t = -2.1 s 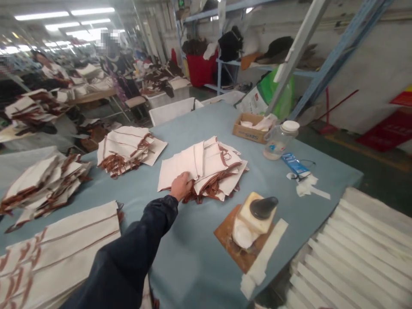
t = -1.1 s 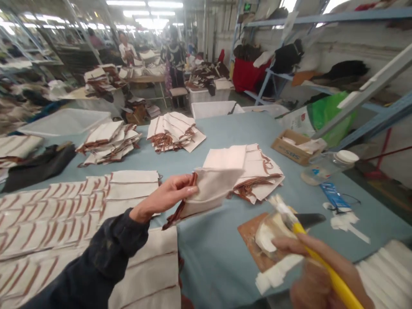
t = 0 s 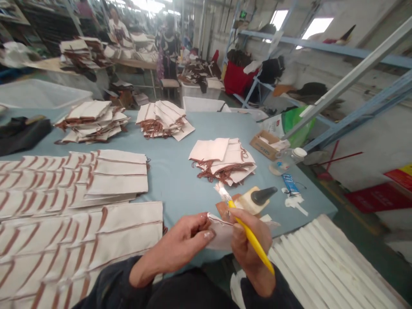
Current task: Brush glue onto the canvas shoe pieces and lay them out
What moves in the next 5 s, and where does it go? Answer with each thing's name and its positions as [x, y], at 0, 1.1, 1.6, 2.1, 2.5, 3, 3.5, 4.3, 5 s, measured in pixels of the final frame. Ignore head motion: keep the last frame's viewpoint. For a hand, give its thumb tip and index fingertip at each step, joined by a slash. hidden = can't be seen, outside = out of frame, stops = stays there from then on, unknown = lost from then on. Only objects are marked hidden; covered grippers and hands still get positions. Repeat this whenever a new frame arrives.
white canvas shoe piece with brown lining: [220, 233] [216, 229] [208, 224] [207, 227] [207, 229] [208, 243] [216, 267] [220, 269] [211, 264]
yellow-handled glue brush: [245, 227] [280, 286] [274, 277] [255, 241] [251, 241] [277, 251] [267, 257] [263, 247] [240, 234]
left hand: [214, 231]/[212, 240] [195, 246]/[196, 266] [193, 243]/[197, 262] [196, 246]/[202, 265] [196, 248]/[202, 267] [209, 231]/[204, 234] [215, 249]/[210, 253] stops
right hand: [237, 224]/[228, 211] [269, 272]/[244, 277] [256, 259]/[238, 268] [259, 223]/[246, 242] [255, 224]/[242, 242] [276, 238]/[257, 248] [251, 246]/[238, 246] [242, 237]/[231, 245] [232, 233]/[227, 222]

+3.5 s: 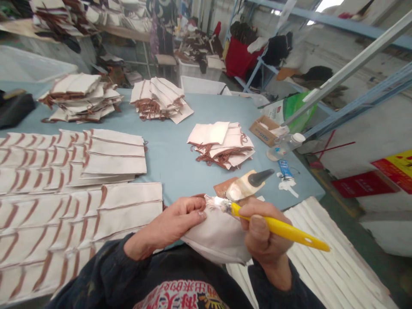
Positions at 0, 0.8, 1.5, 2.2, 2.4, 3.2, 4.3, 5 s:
white canvas shoe piece with brown lining: [216, 233] [219, 236] [211, 232] [213, 220] [203, 230] [207, 200] [213, 220] [215, 216]
yellow-handled glue brush: [265, 222] [263, 212] [239, 206] [241, 178] [256, 209] [256, 252] [257, 200] [253, 193]
left hand: [215, 218]/[210, 223] [215, 220]/[208, 225] [215, 221]/[211, 224] [199, 238]/[193, 247] [195, 232]/[190, 244] [200, 218]/[199, 235] [212, 204]/[204, 211] [210, 201]/[207, 207]
right hand: [250, 214]/[238, 215] [244, 205]/[232, 213] [231, 205]/[226, 196] [240, 173]/[231, 171] [251, 199]/[237, 200] [246, 243]/[233, 243] [245, 192]/[235, 198] [237, 185]/[228, 192]

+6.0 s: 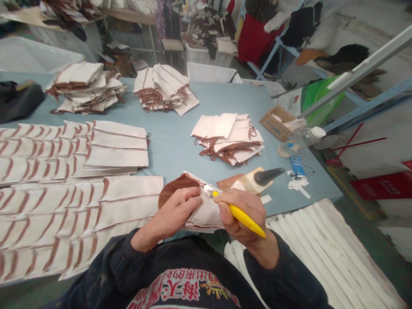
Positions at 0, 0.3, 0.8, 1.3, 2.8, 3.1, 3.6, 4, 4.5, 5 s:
white canvas shoe piece with brown lining: [203, 210] [206, 217] [201, 235] [214, 213] [211, 234] [210, 227] [198, 189] [202, 191] [197, 187] [202, 191]
yellow-handled glue brush: [233, 210] [239, 190] [229, 196] [248, 185] [250, 222] [253, 215] [275, 218] [256, 237] [252, 224] [249, 235]
left hand: [209, 201]/[211, 206] [206, 207]/[204, 213] [205, 211]/[207, 214] [194, 219]/[194, 226] [207, 209]/[205, 218] [205, 209]/[203, 216] [197, 212]/[203, 221] [194, 209]/[200, 219] [193, 211]/[199, 220] [195, 212]/[203, 219]
right hand: [220, 202]/[214, 206] [233, 188]/[225, 180] [228, 194]/[219, 190] [244, 180]/[236, 179] [243, 216]/[232, 218] [245, 209]/[233, 212] [257, 205]/[246, 207] [240, 221]/[228, 227] [237, 215]/[226, 220] [236, 221]/[226, 225]

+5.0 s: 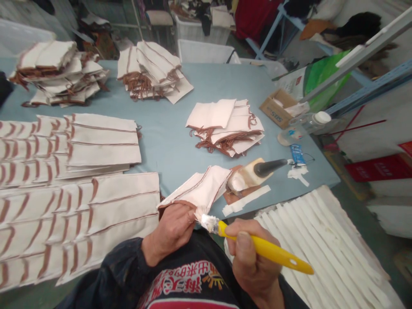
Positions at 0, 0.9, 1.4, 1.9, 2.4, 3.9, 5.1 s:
white canvas shoe piece with brown lining: [198, 191] [196, 195] [209, 217] [200, 242] [210, 214] [200, 195] [201, 197]
yellow-handled glue brush: [252, 244] [275, 248] [274, 227] [233, 205] [251, 180] [244, 266] [243, 257]
left hand: [191, 215]/[201, 222] [192, 219]/[201, 226] [202, 217]/[201, 223] [199, 222]/[196, 217] [188, 224]/[182, 225] [193, 216]/[197, 230] [200, 219]/[202, 237]
right hand: [237, 229]/[225, 232] [254, 235]/[239, 236] [270, 222]/[256, 212] [228, 202]/[221, 195] [248, 174]/[238, 173] [230, 244]/[216, 245] [231, 246]/[223, 244]

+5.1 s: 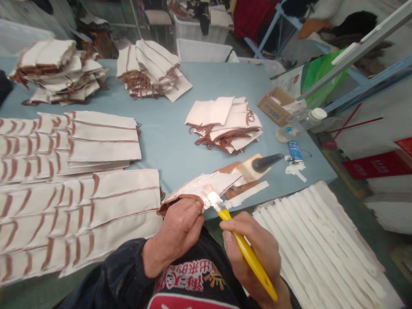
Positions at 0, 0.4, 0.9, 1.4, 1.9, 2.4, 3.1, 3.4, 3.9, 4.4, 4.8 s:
white canvas shoe piece with brown lining: [200, 189] [199, 192] [202, 190] [201, 189] [212, 187] [206, 183] [214, 193] [216, 194] [214, 205] [219, 212] [216, 202]
yellow-handled glue brush: [239, 240] [228, 251] [247, 259] [259, 230] [221, 189] [217, 189] [236, 210] [243, 220] [263, 212] [267, 202] [260, 175]
left hand: [198, 209]/[201, 226] [200, 211]/[201, 229] [197, 210]/[203, 225] [201, 202]/[200, 215] [205, 187]/[200, 197] [204, 193]/[202, 196] [206, 198]/[203, 200] [205, 201]/[202, 204] [208, 207]/[214, 201] [209, 213]/[215, 203] [197, 196]/[204, 206]
right hand: [228, 232]/[220, 229] [223, 237]/[211, 238] [233, 246]/[225, 253] [246, 218]/[237, 227] [232, 182]/[221, 186] [223, 182]/[214, 185] [227, 207]/[222, 205] [238, 212]/[227, 212] [245, 203]/[235, 206] [249, 192]/[239, 187] [254, 168]/[243, 166]

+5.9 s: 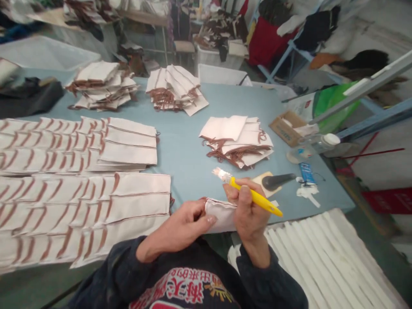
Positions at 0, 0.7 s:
white canvas shoe piece with brown lining: [220, 216] [224, 224]
yellow-handled glue brush: [248, 192] [269, 245]
left hand: [219, 221]/[213, 228] [222, 216]/[216, 216]
right hand: [245, 187]/[236, 183] [254, 231]/[244, 229]

